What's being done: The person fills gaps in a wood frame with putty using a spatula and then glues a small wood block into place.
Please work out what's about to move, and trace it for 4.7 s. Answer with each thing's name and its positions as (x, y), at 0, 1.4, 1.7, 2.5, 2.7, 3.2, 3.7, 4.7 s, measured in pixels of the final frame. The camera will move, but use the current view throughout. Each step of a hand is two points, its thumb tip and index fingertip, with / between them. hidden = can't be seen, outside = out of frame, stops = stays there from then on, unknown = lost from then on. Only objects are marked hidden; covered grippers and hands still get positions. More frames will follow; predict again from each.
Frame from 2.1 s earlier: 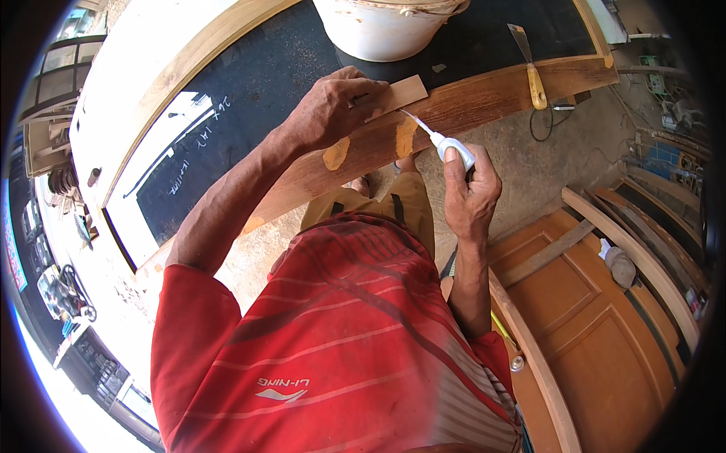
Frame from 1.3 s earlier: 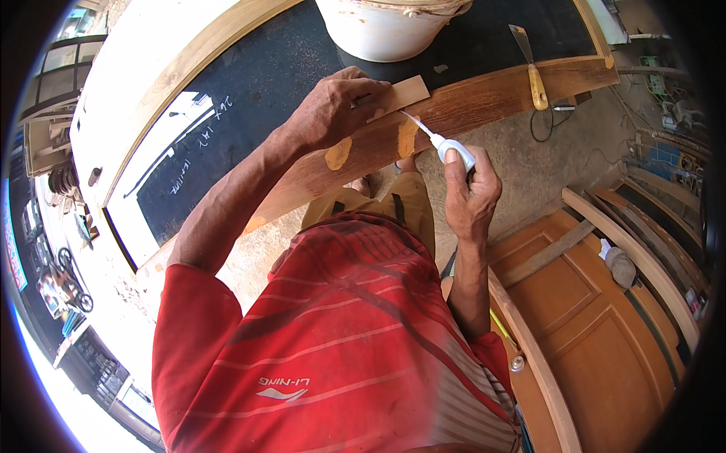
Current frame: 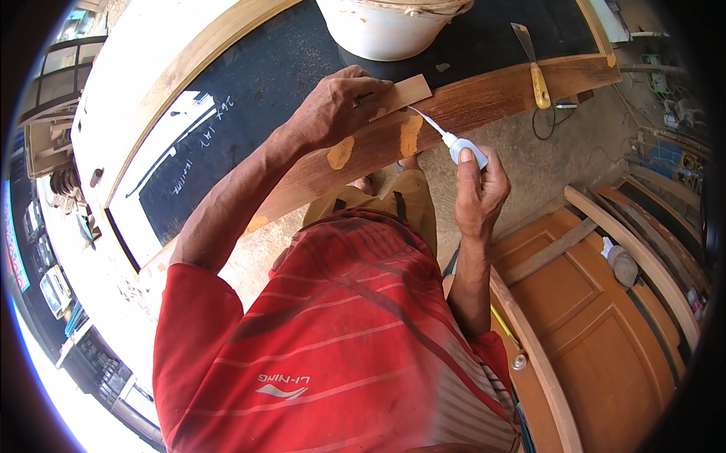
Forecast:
small flat wood block: (399, 95) (396, 93) (397, 92) (349, 96) (254, 131) (229, 168) (255, 154) (336, 125)
small white glue bottle with long nozzle: (465, 151) (504, 169) (501, 170) (502, 167) (500, 146) (483, 55) (459, 52) (459, 50)
left hand: (377, 109)/(390, 85) (378, 101)/(383, 87) (382, 98)/(386, 85) (330, 102)/(334, 88) (242, 145)/(240, 134) (229, 181)/(223, 179) (242, 167)/(243, 158) (322, 130)/(325, 118)
right hand: (466, 150)/(459, 152) (511, 167)/(496, 169) (510, 168)/(497, 174) (516, 169)/(499, 157) (506, 151)/(499, 130) (479, 64)/(483, 58) (452, 64)/(456, 52) (478, 74)/(487, 56)

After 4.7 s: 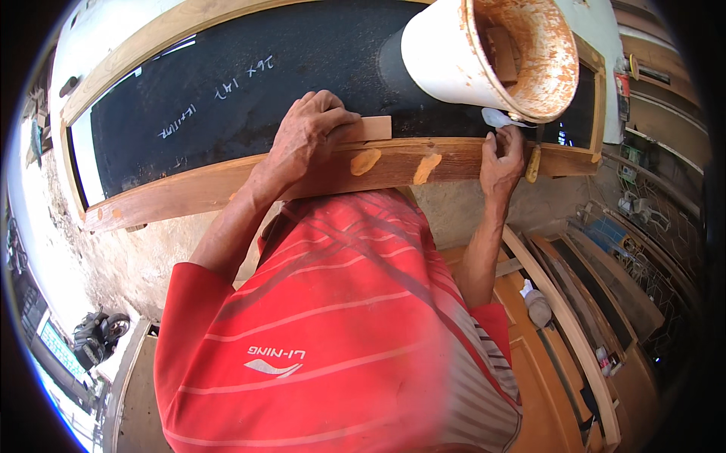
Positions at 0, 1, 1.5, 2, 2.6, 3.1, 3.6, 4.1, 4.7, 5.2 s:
right hand: (491, 133)/(505, 121) (474, 48)/(477, 42) (483, 44)/(485, 42) (545, 106)/(550, 88) (381, 150)/(379, 146) (383, 150)/(381, 143) (383, 148)/(382, 140) (391, 152)/(388, 137) stops

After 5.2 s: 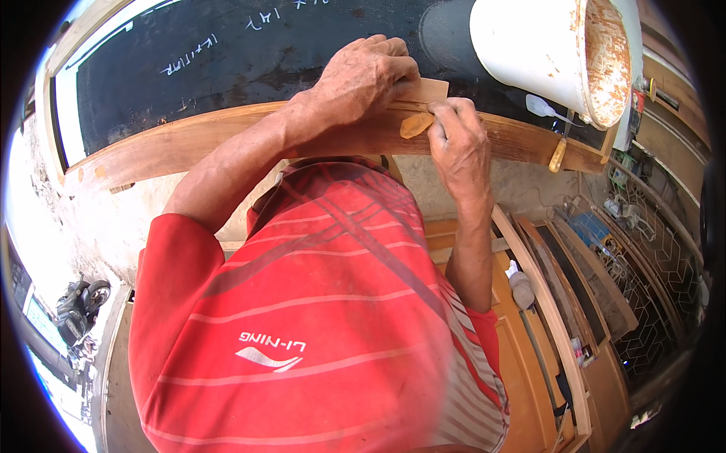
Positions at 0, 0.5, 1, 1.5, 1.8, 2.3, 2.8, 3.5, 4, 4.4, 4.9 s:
left hand: (406, 84)/(409, 77) (407, 85)/(408, 79) (406, 86)/(409, 79) (404, 87)/(408, 81) (405, 88)/(407, 80) (407, 87)/(408, 80) (407, 87)/(408, 80) (404, 85)/(407, 78) (405, 87)/(409, 80) (407, 88)/(408, 81) (419, 94)/(416, 90)

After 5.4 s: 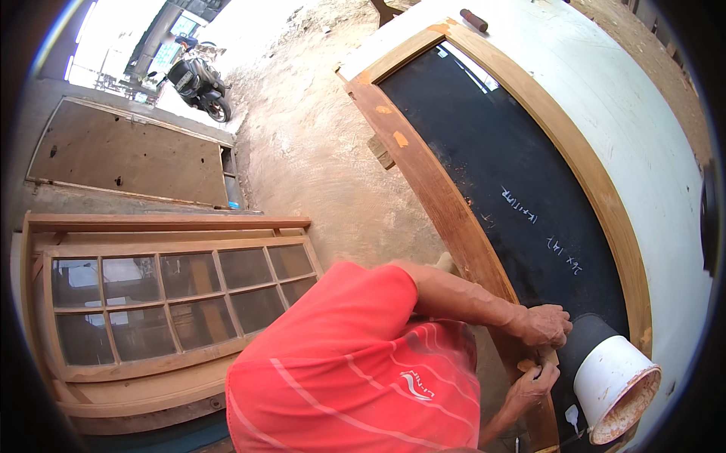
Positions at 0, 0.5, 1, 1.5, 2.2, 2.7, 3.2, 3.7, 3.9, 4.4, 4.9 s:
small white glue bottle with long nozzle: (572, 414) (572, 414) (572, 414) (572, 414) (572, 414) (572, 414) (570, 414) (545, 436) (522, 424) (520, 413) (516, 399)
right hand: (540, 369)/(543, 362) (538, 365)/(543, 358) (538, 376)/(547, 368) (528, 364)/(537, 356) (534, 365)/(541, 356) (553, 416)/(557, 423) (568, 403)/(575, 410) (546, 428)/(551, 430) (513, 416)/(523, 419) (513, 412)/(518, 411) (511, 398)/(515, 397)

